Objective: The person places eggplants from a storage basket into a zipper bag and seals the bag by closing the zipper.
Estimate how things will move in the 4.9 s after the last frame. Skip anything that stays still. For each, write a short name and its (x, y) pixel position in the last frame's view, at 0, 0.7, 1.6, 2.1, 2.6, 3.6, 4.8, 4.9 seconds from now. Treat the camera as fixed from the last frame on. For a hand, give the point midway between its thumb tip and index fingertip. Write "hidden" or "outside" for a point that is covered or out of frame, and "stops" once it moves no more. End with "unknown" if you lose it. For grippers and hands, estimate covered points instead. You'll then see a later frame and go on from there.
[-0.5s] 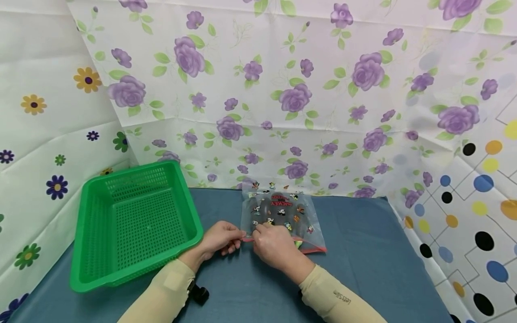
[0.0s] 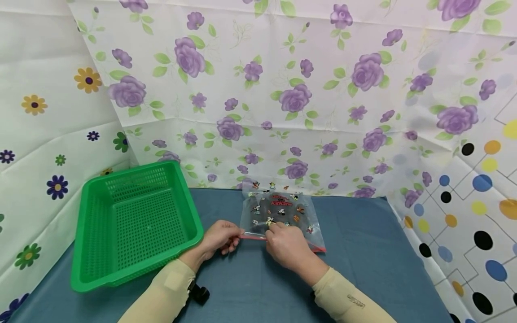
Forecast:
right hand: (268, 239) (281, 239) (286, 239) (289, 239) (293, 238) (305, 240) (310, 239) (310, 239)

